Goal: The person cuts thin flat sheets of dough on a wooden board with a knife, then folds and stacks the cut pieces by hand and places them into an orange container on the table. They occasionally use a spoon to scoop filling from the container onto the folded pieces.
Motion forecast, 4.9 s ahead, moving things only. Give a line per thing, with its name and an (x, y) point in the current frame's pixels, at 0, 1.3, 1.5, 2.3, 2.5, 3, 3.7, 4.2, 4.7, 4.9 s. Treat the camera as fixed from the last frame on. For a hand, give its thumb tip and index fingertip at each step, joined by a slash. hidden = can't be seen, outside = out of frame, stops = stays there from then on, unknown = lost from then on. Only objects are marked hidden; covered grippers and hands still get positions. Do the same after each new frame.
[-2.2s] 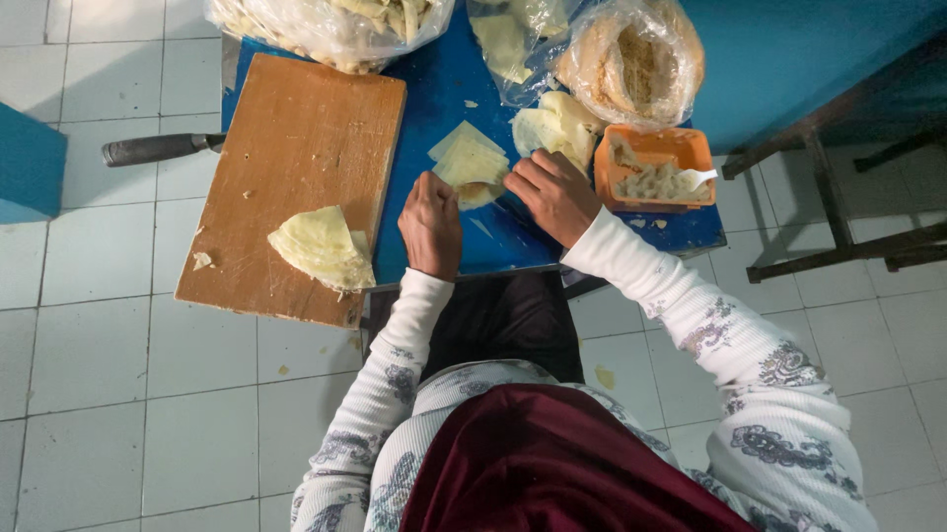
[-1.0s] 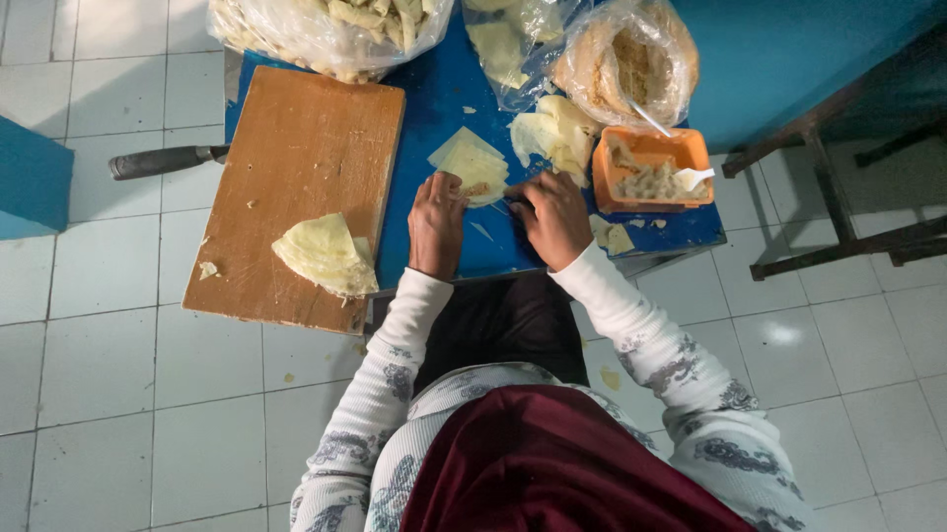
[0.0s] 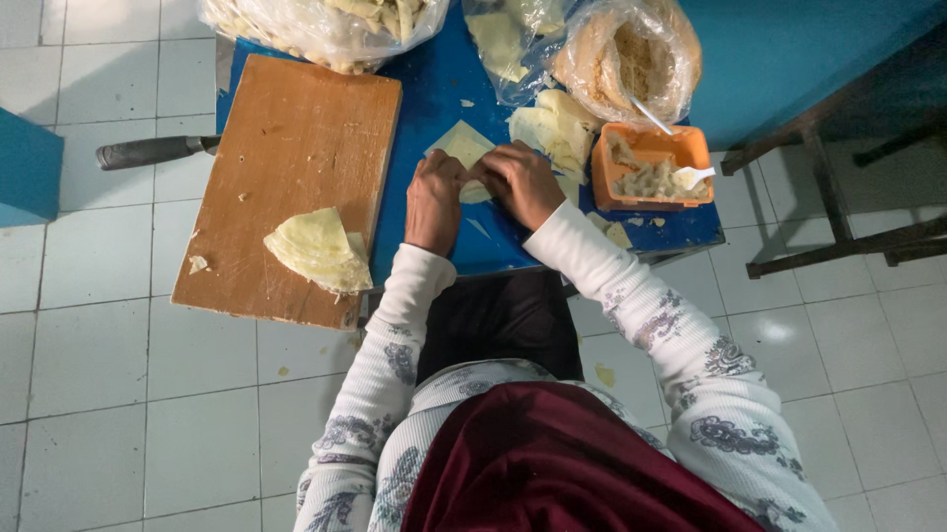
thin dough wrapper, rolled with filling: (466, 163) (465, 166) (465, 166) (467, 146) (458, 148) (473, 97) hidden hidden hidden hidden
left hand: (458, 177)/(463, 174) (459, 182)/(456, 168) (459, 175)/(453, 166) (449, 204)/(458, 179) (454, 212)/(462, 183) (454, 216)/(465, 183) (459, 206)/(464, 183) (450, 188)/(437, 176) (440, 185)/(442, 174) (442, 183)/(442, 170)
right hand: (484, 179)/(481, 170) (489, 173)/(475, 160) (490, 171)/(478, 158) (483, 154)/(455, 135) (469, 161)/(445, 127) (484, 89)/(464, 82) (648, 44)/(650, 36) (643, 121)/(659, 116) (659, 105)/(662, 105) (666, 104)/(666, 99)

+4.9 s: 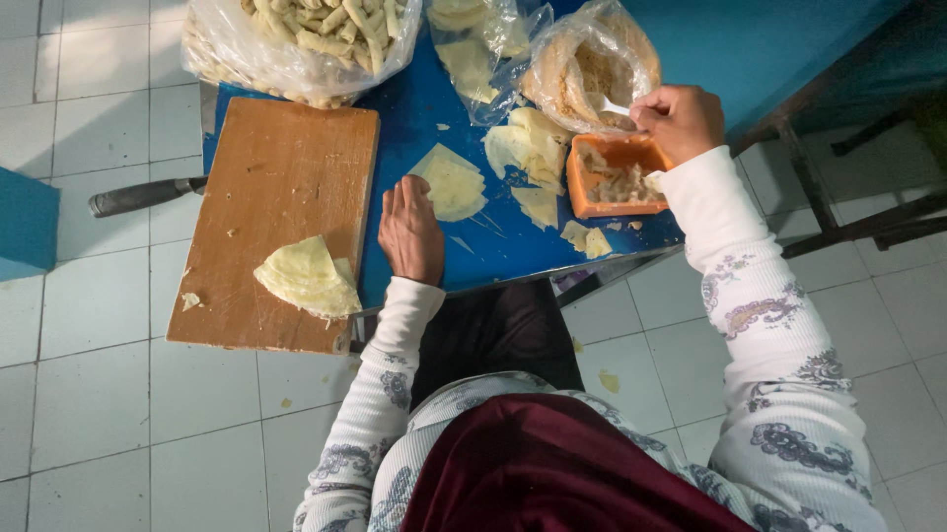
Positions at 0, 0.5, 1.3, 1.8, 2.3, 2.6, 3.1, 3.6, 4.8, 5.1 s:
white plastic filling spoon: (616, 108) (610, 109) (493, 175) (478, 194) (612, 86) (604, 93) (610, 106) stops
left hand: (425, 203)/(424, 191) (439, 208)/(423, 183) (437, 207)/(420, 185) (441, 203)/(427, 179) (455, 221)/(441, 188) (445, 208)/(441, 185) (444, 209)/(444, 190) (444, 196)/(447, 191) stops
right hand: (635, 111)/(635, 106) (624, 108)/(624, 107) (527, 169)/(524, 166) (504, 184)/(504, 185) (636, 104)/(634, 107) (601, 117)/(594, 105) (473, 216)/(473, 193) (471, 190)/(472, 182) (466, 191)/(463, 184) (464, 197)/(462, 185)

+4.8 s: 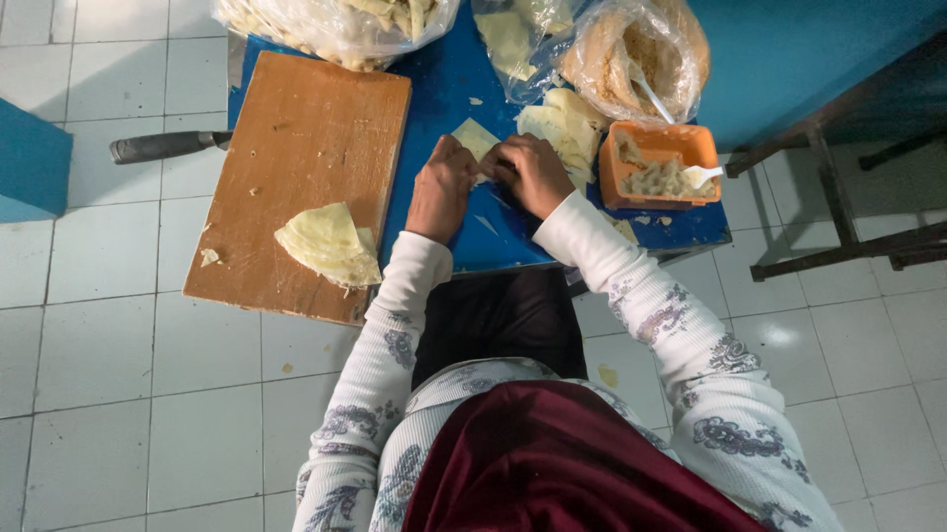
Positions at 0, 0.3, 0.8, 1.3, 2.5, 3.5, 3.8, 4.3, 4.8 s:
white plastic filling spoon: (651, 96) (651, 96) (651, 96) (651, 96) (651, 96) (648, 83) (647, 95) (658, 83) (537, 181)
thin dough wrapper, rolled with filling: hidden hidden hidden hidden (481, 153) (500, 201) (482, 199) (493, 205) (493, 205)
small stack of cut dough wrappers: (473, 148) (473, 148) (473, 148) (473, 148) (473, 148) (501, 202) (482, 199) (491, 200) (491, 200)
left hand: (469, 176)/(471, 169) (466, 171)/(469, 165) (469, 173)/(471, 165) (454, 171)/(441, 151) (450, 154)/(443, 142) (473, 197)/(456, 190) (545, 186)/(532, 167) (544, 176)/(537, 171) (473, 223)/(463, 209)
right hand: (491, 171)/(489, 164) (489, 177)/(488, 165) (488, 172)/(488, 160) (494, 160)/(477, 137) (640, 11)/(638, 19) (669, 82)/(664, 90) (656, 92)/(653, 88) (678, 89)/(674, 82) (568, 186)/(564, 178)

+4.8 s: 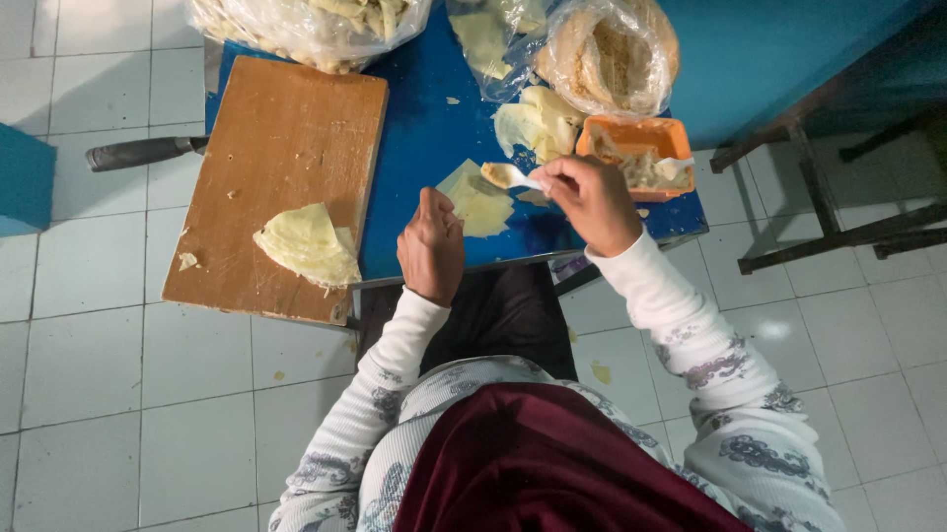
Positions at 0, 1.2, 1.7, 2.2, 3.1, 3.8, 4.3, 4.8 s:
white plastic filling spoon: (515, 177) (623, 79) (639, 90) stops
left hand: (454, 221)/(443, 207) (447, 225)/(444, 225) (450, 230)/(443, 221) (452, 231)/(443, 223) (484, 246)/(469, 218) (470, 224)/(469, 212) (471, 211)/(467, 202) (468, 208)/(465, 198)
right hand: (546, 181)/(542, 174) (643, 88)/(638, 94) (516, 206)/(513, 198) (507, 216)/(509, 209) (499, 218)/(501, 211) (488, 219)/(485, 207) (488, 208)/(486, 199) (486, 207)/(485, 196)

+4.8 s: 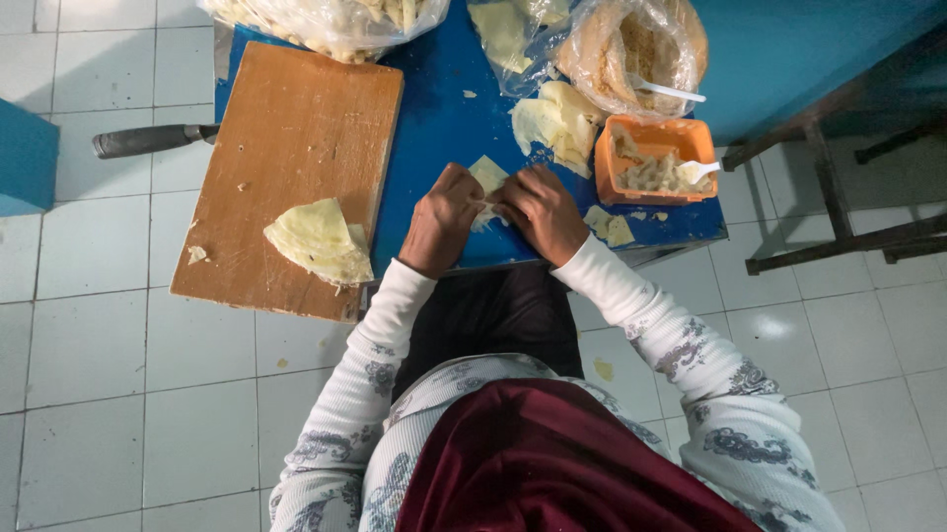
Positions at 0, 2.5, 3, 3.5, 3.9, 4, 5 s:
white plastic filling spoon: (666, 90) (666, 90) (646, 90) (662, 94) stops
small filled dough roll: hidden hidden hidden hidden hidden outside (497, 222)
left hand: (481, 207)/(478, 197) (482, 241)/(483, 208) (483, 243)/(486, 210) (484, 246)/(488, 214) (473, 224)/(471, 189) (461, 212)/(446, 173) (495, 234)/(495, 210)
right hand: (499, 205)/(498, 194) (662, 33)/(657, 26) (660, 105)/(664, 97) unknown

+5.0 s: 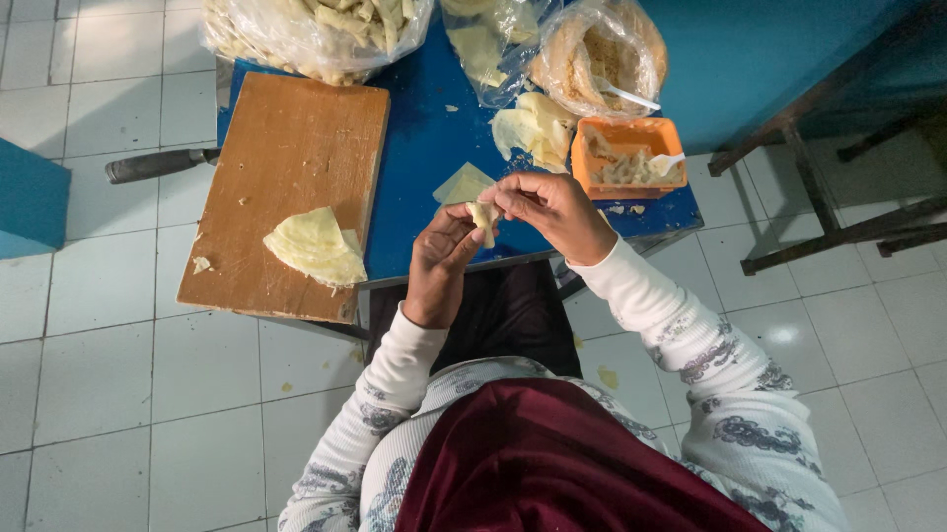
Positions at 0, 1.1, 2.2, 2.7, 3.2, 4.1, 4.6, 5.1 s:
white plastic filling spoon: (627, 95) (627, 95) (627, 95) (627, 95) (627, 95) (609, 94) (617, 85) (628, 75)
small filled dough roll: (482, 220) (493, 230) (501, 237) (496, 243) hidden hidden hidden hidden
left hand: (481, 232)/(481, 210) (499, 242)/(492, 223) (498, 244)/(492, 224) (492, 248)/(479, 236) (430, 220)/(429, 203) (471, 235)/(465, 212) (457, 230)/(442, 226) (454, 225)/(444, 226)
right hand: (498, 202)/(486, 202) (583, 197)/(598, 180) (514, 252)/(516, 215) (500, 251)/(501, 235) (421, 20)/outside (619, 121)/(615, 110) (632, 96)/(635, 93) (657, 94)/(659, 85)

